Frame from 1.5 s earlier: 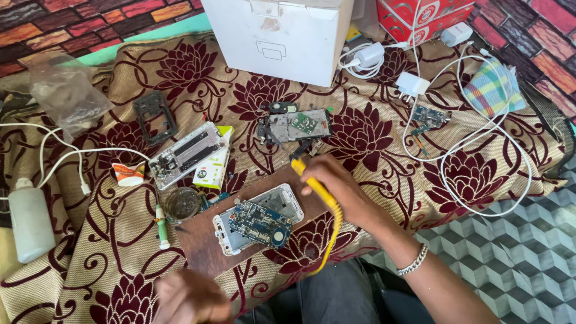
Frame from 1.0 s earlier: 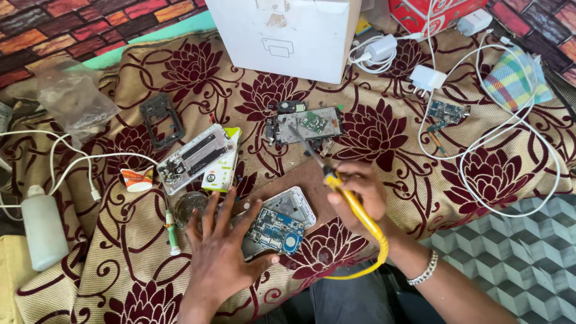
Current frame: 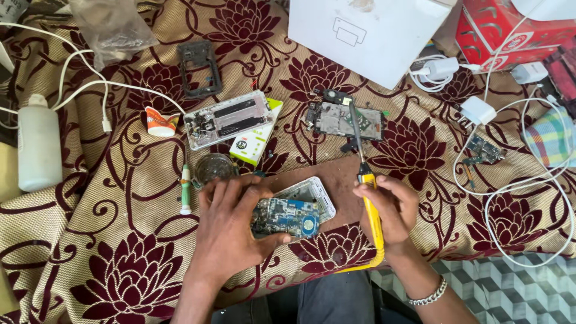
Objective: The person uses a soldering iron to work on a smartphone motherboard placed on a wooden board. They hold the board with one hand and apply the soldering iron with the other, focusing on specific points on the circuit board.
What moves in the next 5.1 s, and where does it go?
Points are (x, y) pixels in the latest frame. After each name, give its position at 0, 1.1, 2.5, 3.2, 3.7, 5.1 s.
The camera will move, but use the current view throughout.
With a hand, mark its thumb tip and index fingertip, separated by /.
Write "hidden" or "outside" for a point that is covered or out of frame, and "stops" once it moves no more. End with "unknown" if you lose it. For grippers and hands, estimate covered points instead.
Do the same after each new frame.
yellow soldering iron: (367, 183) (400, 181) (354, 189) (357, 178) (358, 168) (353, 176)
left hand: (292, 244)/(267, 191) (277, 234)/(264, 192) (274, 220)/(265, 186) (273, 217)/(262, 187) (274, 217)/(262, 188) (374, 257)/(366, 222)
right hand: (359, 189)/(365, 184) (369, 186)/(394, 189) (334, 183)/(337, 185) (331, 191)/(344, 172) (334, 188)/(346, 164) (337, 188)/(346, 191)

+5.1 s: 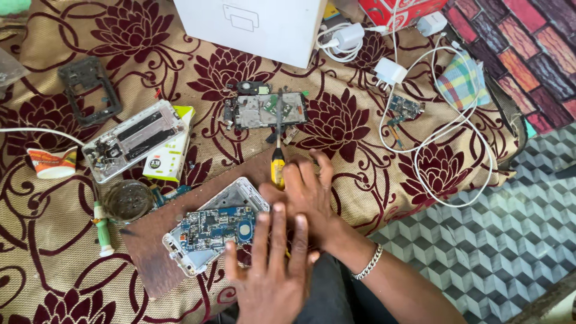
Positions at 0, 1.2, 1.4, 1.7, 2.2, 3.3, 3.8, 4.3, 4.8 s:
yellow soldering iron: (278, 168) (274, 168) (276, 163) (273, 163) (261, 169) (262, 165) (252, 170) (259, 167) (257, 165)
blue phone motherboard: (218, 229) (218, 229) (218, 229) (218, 229) (218, 229) (224, 226) (230, 222) (224, 225) (221, 225)
left hand: (314, 246)/(298, 214) (335, 270)/(323, 237) (331, 273)/(323, 242) (326, 276)/(318, 245) (283, 306)/(261, 275) (173, 245)/(137, 224) (178, 239)/(156, 237) (189, 241)/(118, 214) (182, 239)/(119, 212)
right hand: (263, 185)/(275, 186) (266, 181)/(275, 190) (267, 182)/(278, 191) (265, 184)/(275, 190) (250, 188)/(250, 182) (256, 205)/(255, 169) (244, 230)/(246, 169) (252, 198)/(248, 167) (250, 194)/(247, 165)

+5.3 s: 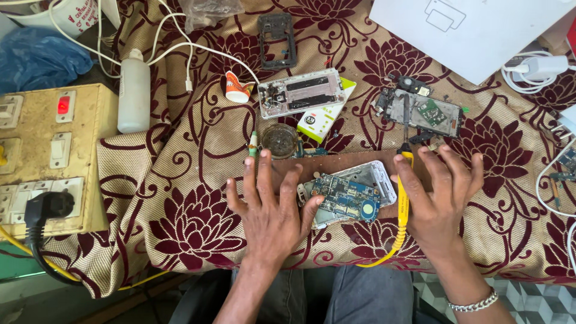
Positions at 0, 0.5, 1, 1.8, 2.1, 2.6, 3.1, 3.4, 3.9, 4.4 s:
yellow soldering iron: (407, 159) (404, 158) (405, 157) (403, 160) (399, 162) (395, 162) (393, 174) (391, 175) (392, 178) (390, 182)
left hand: (320, 196)/(293, 167) (312, 195)/(284, 189) (303, 191)/(285, 193) (293, 207)/(279, 209) (247, 200)/(246, 235) (266, 201)/(255, 237) (277, 198)/(269, 235) (281, 197)/(276, 219) (319, 220)/(294, 187) (333, 233)/(315, 186)
right hand: (393, 177)/(398, 159) (392, 176)/(398, 158) (393, 175)/(397, 157) (387, 179)/(395, 157) (379, 181)/(388, 164) (396, 177)/(389, 165) (387, 187)/(384, 180) (382, 187)/(380, 182) (380, 189)/(380, 188) (376, 194)/(378, 189)

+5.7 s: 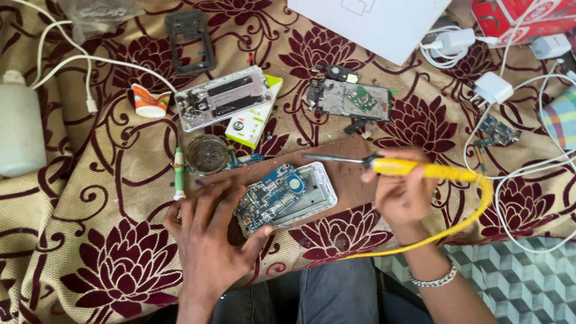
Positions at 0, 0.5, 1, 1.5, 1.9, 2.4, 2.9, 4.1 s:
yellow soldering iron: (389, 167) (387, 159) (392, 157) (389, 162) (389, 161) (383, 164) (381, 162) (356, 194)
white phone frame with grey metal plate: (286, 200) (279, 203) stops
left hand: (271, 230)/(239, 188) (246, 223)/(234, 188) (251, 220)/(233, 187) (251, 222)/(232, 190) (252, 223)/(233, 189) (255, 226)/(232, 187) stops
right hand: (426, 170)/(394, 155) (425, 146)/(384, 153) (430, 148)/(390, 153) (420, 150)/(390, 157) (420, 150)/(391, 157) (405, 153)/(390, 157) (399, 152)/(383, 157) (365, 187)/(364, 184)

